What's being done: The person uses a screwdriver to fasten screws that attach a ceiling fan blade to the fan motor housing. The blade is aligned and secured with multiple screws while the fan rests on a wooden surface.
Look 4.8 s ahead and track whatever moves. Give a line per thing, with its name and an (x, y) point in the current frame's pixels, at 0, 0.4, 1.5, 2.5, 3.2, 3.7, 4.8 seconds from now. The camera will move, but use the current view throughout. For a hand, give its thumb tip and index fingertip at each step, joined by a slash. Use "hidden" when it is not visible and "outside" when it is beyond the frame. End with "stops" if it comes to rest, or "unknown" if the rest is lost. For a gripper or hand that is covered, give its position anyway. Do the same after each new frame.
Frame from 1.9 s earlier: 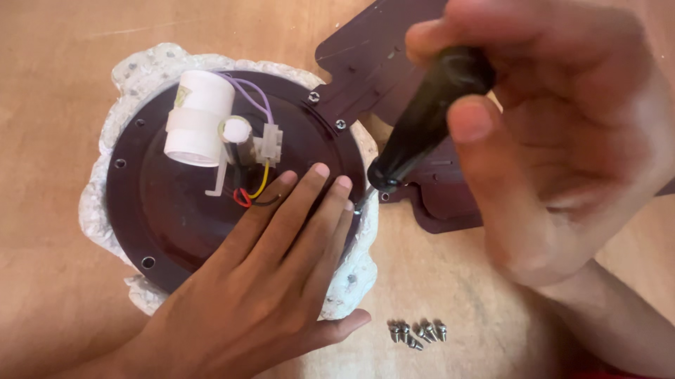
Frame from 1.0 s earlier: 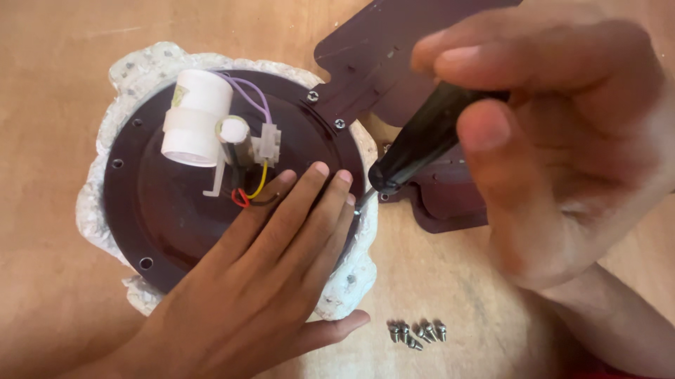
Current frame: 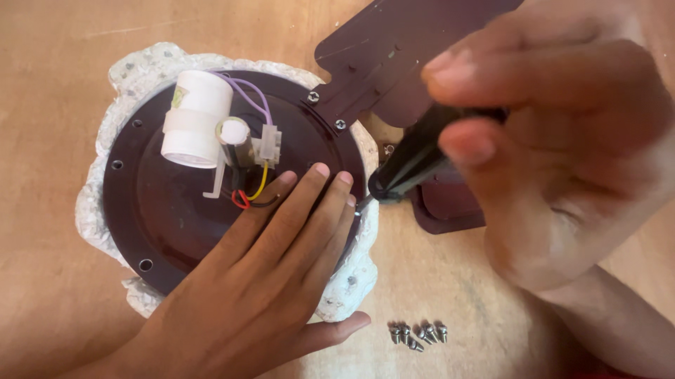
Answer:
black-handled screwdriver: (420, 154) (420, 152) (424, 144) (425, 142) (417, 129) (426, 147) (433, 141)
right hand: (477, 120)/(497, 60) (459, 126)/(498, 67) (451, 127)/(479, 75) (435, 133)/(474, 71) (445, 122)/(496, 46) (448, 121)/(498, 50) (447, 126)/(499, 63)

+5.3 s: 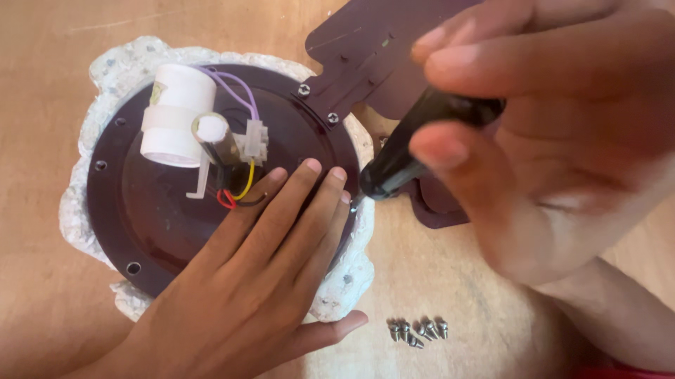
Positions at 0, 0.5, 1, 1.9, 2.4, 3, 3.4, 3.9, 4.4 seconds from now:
black-handled screwdriver: (413, 143) (409, 140) (411, 134) (411, 132) (404, 139) (395, 144) (405, 131) (402, 133) (410, 123)
right hand: (443, 113)/(493, 27) (427, 123)/(485, 52) (463, 103)/(497, 59) (449, 112)/(471, 34) (413, 141)/(468, 40) (402, 150)/(441, 51) (381, 152)/(460, 37) (409, 124)/(458, 32) (419, 113)/(471, 28)

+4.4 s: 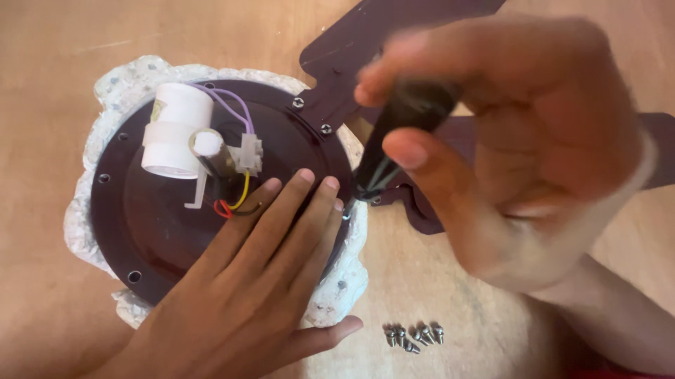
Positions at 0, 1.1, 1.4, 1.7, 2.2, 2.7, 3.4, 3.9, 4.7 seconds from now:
black-handled screwdriver: (390, 137) (384, 138) (386, 133) (392, 171) (397, 150) (386, 173) (389, 139) (387, 136) (397, 140)
right hand: (398, 128)/(442, 51) (401, 144)/(432, 62) (401, 140)/(418, 60) (391, 181)/(415, 110) (416, 149)/(420, 93) (404, 157)/(405, 110) (407, 137)/(415, 74) (384, 147)/(441, 72) (425, 139)/(462, 50)

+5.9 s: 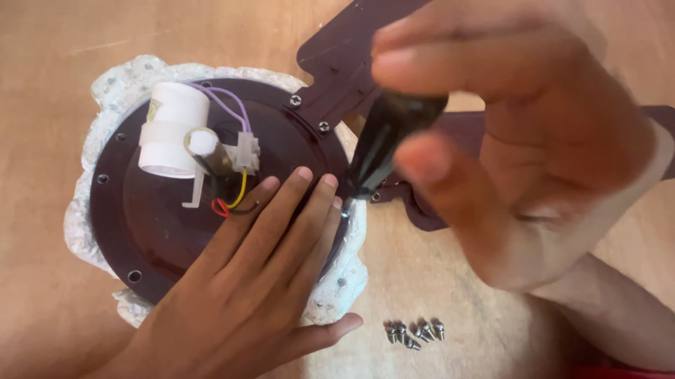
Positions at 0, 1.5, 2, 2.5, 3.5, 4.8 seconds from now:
right hand: (414, 139)/(426, 65) (383, 141)/(447, 47) (412, 126)/(432, 55) (418, 126)/(438, 50) (423, 130)/(415, 83) (430, 129)/(413, 86)

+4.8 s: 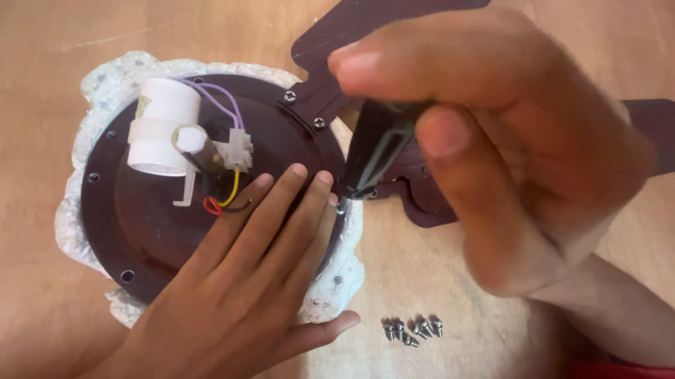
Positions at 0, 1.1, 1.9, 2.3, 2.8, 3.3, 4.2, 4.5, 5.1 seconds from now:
black-handled screwdriver: (378, 141) (382, 154) (392, 169) (391, 164) (391, 153) (387, 151) (381, 152) (374, 138) (391, 165)
right hand: (429, 121)/(411, 78) (393, 129)/(416, 76) (434, 128)/(424, 71) (439, 119)/(435, 52) (425, 126)/(429, 75) (401, 139)/(434, 73) (380, 135)/(401, 83) (390, 140)/(395, 80) (406, 158)/(438, 119)

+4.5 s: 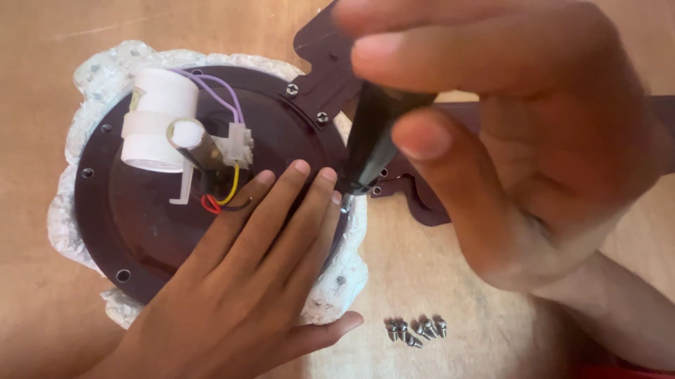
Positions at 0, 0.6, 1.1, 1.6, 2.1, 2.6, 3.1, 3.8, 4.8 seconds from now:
black-handled screwdriver: (378, 131) (396, 159) (388, 141) (398, 127) (388, 119) (392, 130) (399, 128) (387, 121) (383, 108)
right hand: (395, 132)/(401, 66) (412, 152)/(448, 109) (418, 124)/(451, 57) (442, 111)/(451, 48) (441, 102)/(447, 39) (442, 102)/(448, 45) (458, 89)/(445, 44) (434, 95)/(448, 42) (401, 116)/(447, 21)

